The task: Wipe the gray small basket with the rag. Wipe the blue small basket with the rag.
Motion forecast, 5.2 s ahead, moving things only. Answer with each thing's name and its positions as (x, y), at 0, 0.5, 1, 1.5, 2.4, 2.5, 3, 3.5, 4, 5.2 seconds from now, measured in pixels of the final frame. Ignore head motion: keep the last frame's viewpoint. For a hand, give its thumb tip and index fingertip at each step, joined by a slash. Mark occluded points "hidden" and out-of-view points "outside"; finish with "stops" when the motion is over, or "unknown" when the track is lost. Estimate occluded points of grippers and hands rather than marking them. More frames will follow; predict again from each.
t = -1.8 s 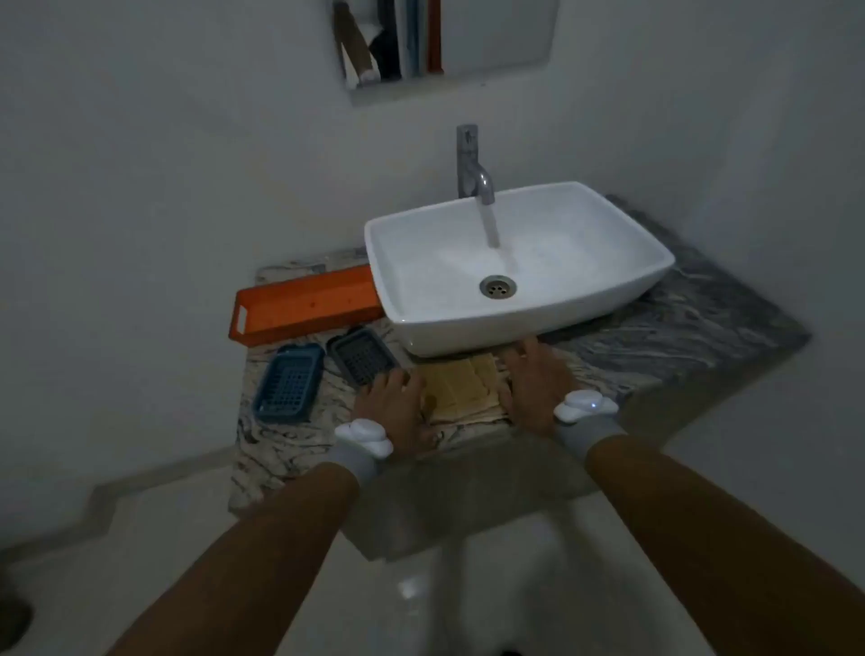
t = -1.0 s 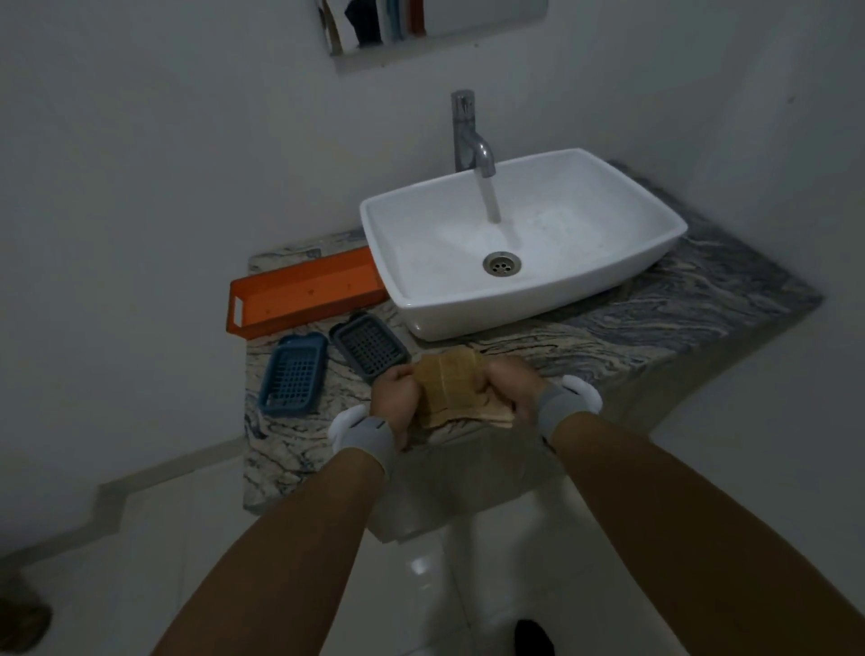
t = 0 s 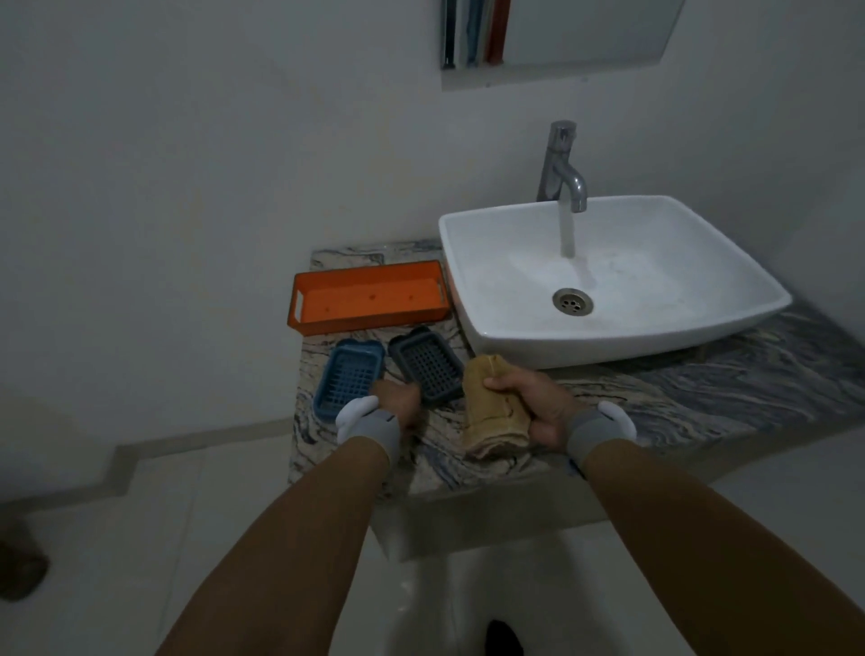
tan cloth rag: (492, 407) (481, 409) (408, 335) (422, 330) (427, 391) (444, 379) (465, 370) (424, 371) (388, 363) (351, 364)
small gray basket: (427, 364) (424, 355) (403, 326) (409, 335) (411, 372) (413, 380) (453, 436) (449, 443) stops
small blue basket: (349, 379) (349, 379) hidden hidden hidden hidden hidden (353, 381) (350, 378) (352, 347)
left hand: (418, 382)/(410, 398) (412, 369)/(413, 376) (373, 336)/(386, 327) (380, 338)/(395, 332) (375, 378)/(384, 366) (378, 383)/(391, 375) (415, 428)/(413, 451) (329, 401)/(329, 408) (314, 388)/(317, 388) (322, 344)/(332, 338)
right hand: (484, 384)/(470, 376) (470, 406)/(447, 382) (419, 351)/(400, 320) (441, 336)/(426, 304) (437, 374)/(425, 365) (462, 358)/(454, 349) (485, 377)/(459, 338) (441, 378)/(413, 338) (398, 367)/(381, 331) (362, 351)/(347, 334)

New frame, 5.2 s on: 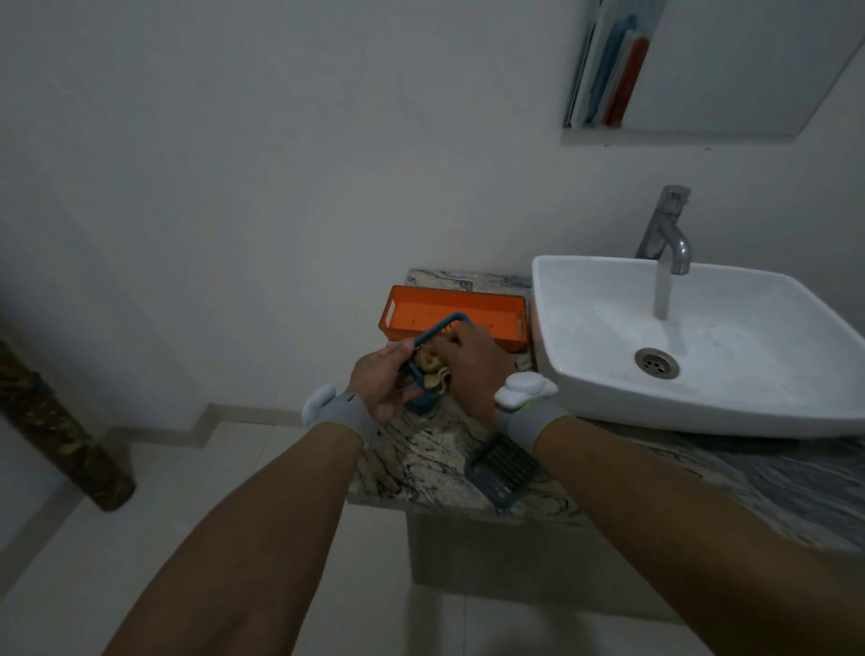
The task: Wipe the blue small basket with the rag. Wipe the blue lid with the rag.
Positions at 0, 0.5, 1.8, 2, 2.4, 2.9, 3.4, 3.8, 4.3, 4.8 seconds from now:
tan cloth rag: (432, 369) (431, 382) (474, 388) (472, 382) (441, 342) (407, 348) (412, 342) (397, 340) (411, 332) (439, 338)
small blue basket: (435, 356) (439, 358) (431, 452) stops
blue lid: (423, 403) (423, 403) (429, 377) (428, 379) (407, 350) (395, 346) (399, 347) (388, 342) (400, 340) (420, 366)
left hand: (411, 347)/(420, 343) (415, 350)/(426, 349) (409, 393)/(403, 396) (391, 377)/(388, 381) (387, 343)/(386, 354) (394, 330)/(400, 328) (393, 327)/(405, 326) (386, 325)/(398, 322) (388, 325)/(398, 319) (389, 355)/(400, 350)
right hand: (445, 359)/(434, 342) (442, 378)/(424, 356) (482, 389)/(473, 379) (479, 384)/(471, 369) (449, 343)/(440, 324) (410, 339)/(399, 329) (420, 332)/(412, 323) (397, 336)/(387, 330) (421, 321)/(421, 317) (453, 334)/(452, 329)

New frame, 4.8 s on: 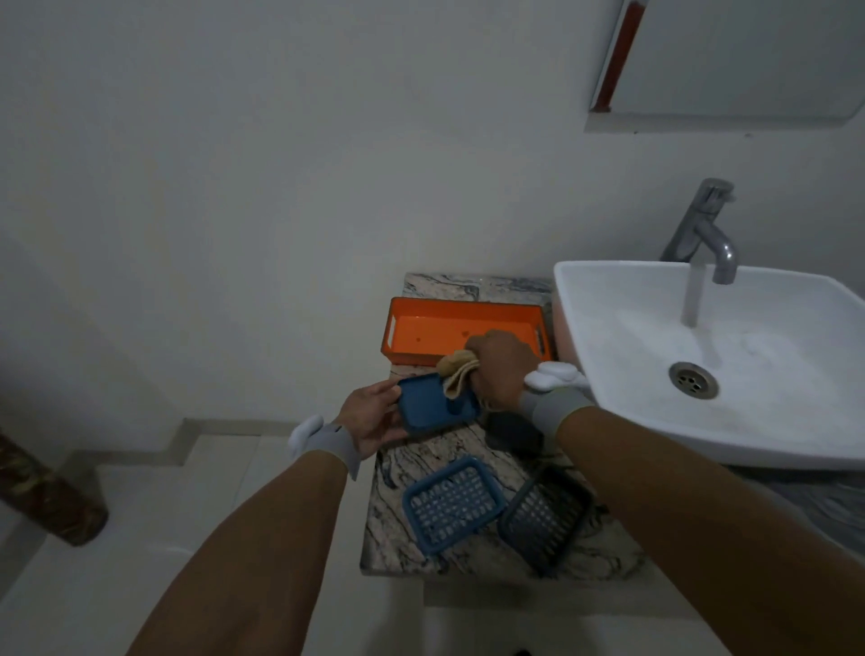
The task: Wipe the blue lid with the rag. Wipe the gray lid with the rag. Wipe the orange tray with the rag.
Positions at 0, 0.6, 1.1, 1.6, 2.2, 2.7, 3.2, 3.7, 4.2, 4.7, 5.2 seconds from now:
tan cloth rag: (458, 371) (505, 340) (555, 343) (521, 363) (469, 364) (500, 349) (541, 304) (502, 301) (483, 326) (412, 328) (427, 319)
gray lid: (512, 430) (512, 430) (552, 417) (503, 374) (472, 339) (485, 348) (513, 406) (523, 403) stops
left hand: (399, 390)/(410, 382) (416, 372)/(418, 386) (501, 398)/(497, 400) (494, 340)/(500, 344) (460, 327)/(475, 323) (465, 327)/(479, 320) (488, 375)/(493, 368) (498, 368)/(501, 374) (395, 306)/(385, 302) (390, 317)/(401, 302) (390, 316)/(403, 302)
right hand: (476, 366)/(472, 358) (517, 335)/(505, 316) (569, 339)/(555, 315) (537, 356)/(521, 332) (487, 368)/(476, 357) (516, 342)/(508, 325) (556, 299)/(543, 291) (512, 293)/(511, 289) (487, 329)/(493, 322) (423, 331)/(419, 321) (432, 315)/(439, 317)

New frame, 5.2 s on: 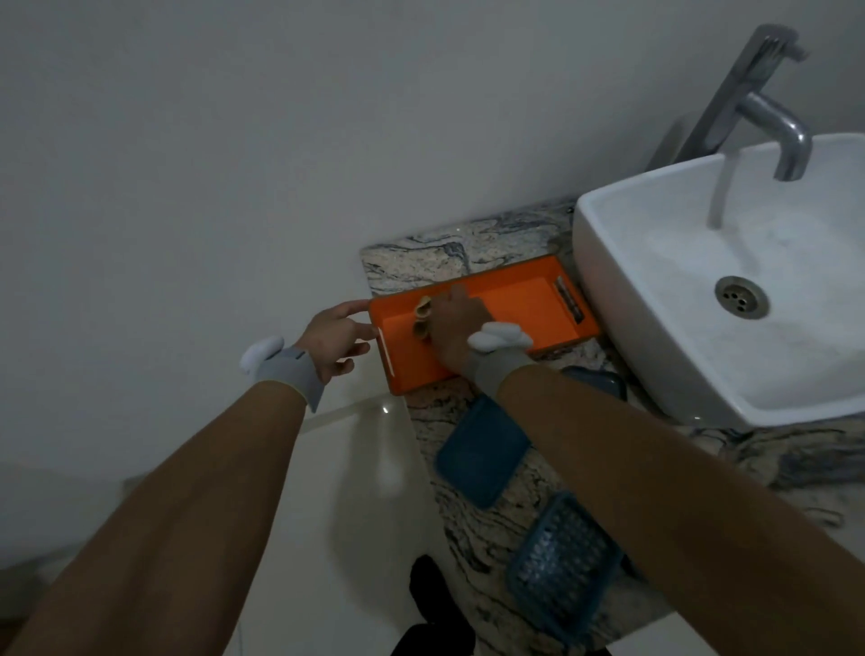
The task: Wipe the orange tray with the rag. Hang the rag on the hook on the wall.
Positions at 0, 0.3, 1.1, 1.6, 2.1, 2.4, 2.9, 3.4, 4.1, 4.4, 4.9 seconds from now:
tan cloth rag: (424, 319) (407, 326) (474, 313) (454, 123) outside outside hidden hidden hidden hidden hidden
left hand: (375, 332)/(382, 304) (375, 332)/(383, 306) (376, 323)/(374, 299) (408, 145)/(408, 82) outside outside unknown
right hand: (433, 314)/(438, 310) (413, 321)/(399, 308) (479, 312)/(464, 294) (454, 109)/(433, 113) outside outside unknown

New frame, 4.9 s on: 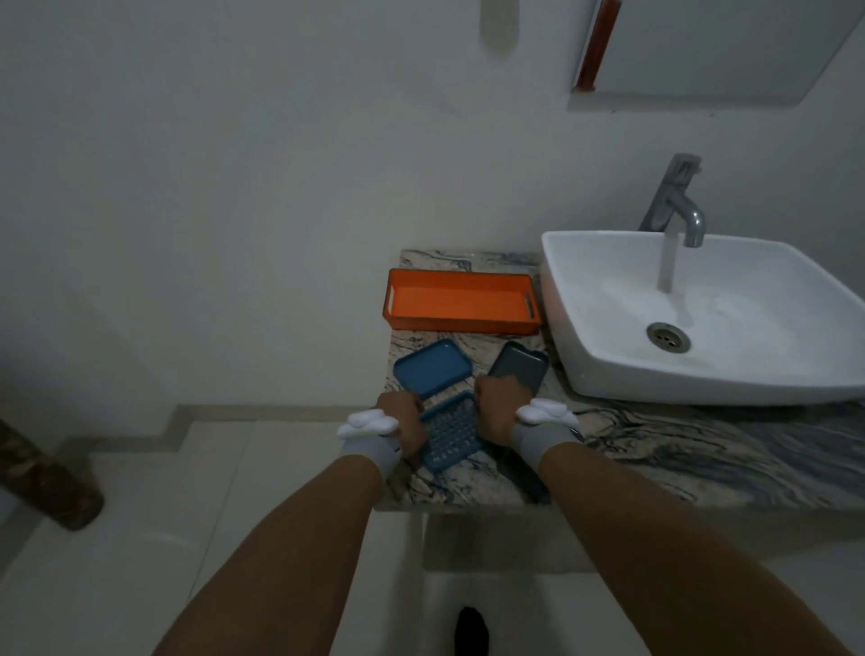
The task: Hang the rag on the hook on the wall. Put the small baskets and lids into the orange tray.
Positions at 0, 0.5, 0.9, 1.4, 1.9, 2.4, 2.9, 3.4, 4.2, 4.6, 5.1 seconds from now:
small gray basket: (524, 473) (524, 473) (524, 473) (524, 473) (524, 473) (550, 453) (524, 361) (519, 368) (529, 428) stops
small blue basket: (450, 431) (432, 366) (419, 382) (413, 404) (402, 394) stops
left hand: (415, 423)/(417, 413) (394, 346)/(402, 342) (395, 365)/(391, 377) (389, 408)/(382, 421) (422, 370)/(420, 382) (521, 431)/(514, 435) (496, 349)/(498, 350) (490, 352)/(493, 358) (508, 395)/(503, 420) (508, 391)/(499, 413) (500, 370)/(490, 376)
right hand: (481, 418)/(484, 401) (467, 348)/(462, 338) (447, 348)/(442, 345) (437, 391)/(437, 410) (512, 395)/(516, 400) (573, 436)/(614, 424) (531, 378)/(540, 358) (530, 381)/(530, 368) (557, 402)/(555, 412) (556, 400)/(556, 416) (538, 396)/(571, 406)

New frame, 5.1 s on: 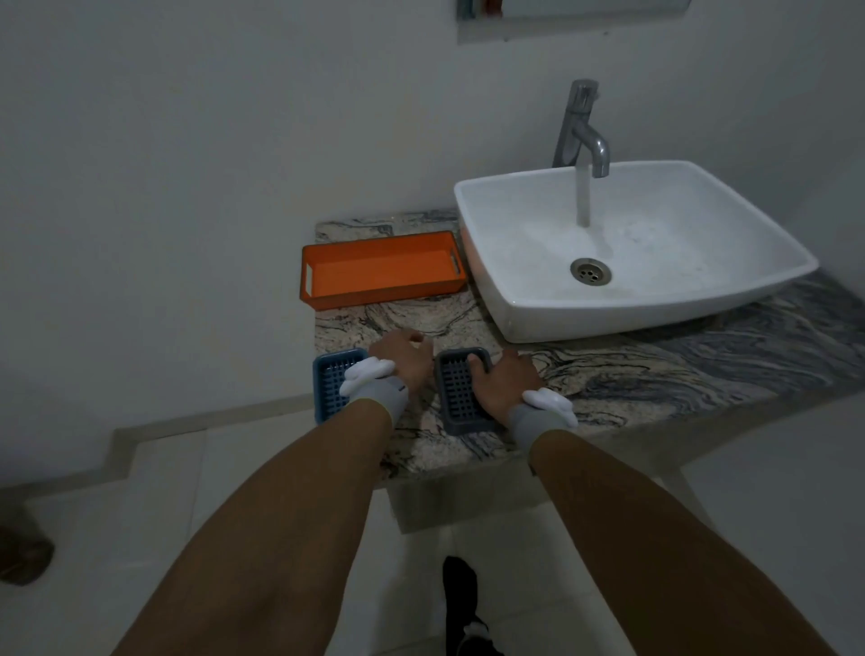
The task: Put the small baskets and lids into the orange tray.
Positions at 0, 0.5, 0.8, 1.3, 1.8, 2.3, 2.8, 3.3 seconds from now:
small gray basket: (466, 391) (456, 390) (421, 333) (401, 227) (415, 251) (415, 251) (409, 227) (412, 208)
small blue basket: (338, 385) (350, 378) (334, 345) (334, 239) (344, 262) (343, 268) (336, 242) (347, 221)
orange tray: (383, 269) (383, 269) (383, 269) (383, 269) (383, 269) (382, 263) (377, 239) (383, 219)
left hand: (427, 335)/(421, 342) (382, 387)/(321, 358) (364, 353)/(307, 326) (361, 251)/(313, 218) (368, 275)/(329, 253) (322, 268)/(300, 259) (308, 271)/(306, 273) (318, 240)/(315, 243)
right hand: (470, 354)/(506, 357) (428, 401)/(493, 362) (396, 346)/(454, 315) (380, 243)/(431, 219) (389, 268)/(437, 241) (382, 292)/(383, 275) (386, 266)/(391, 276) (395, 246)/(394, 238)

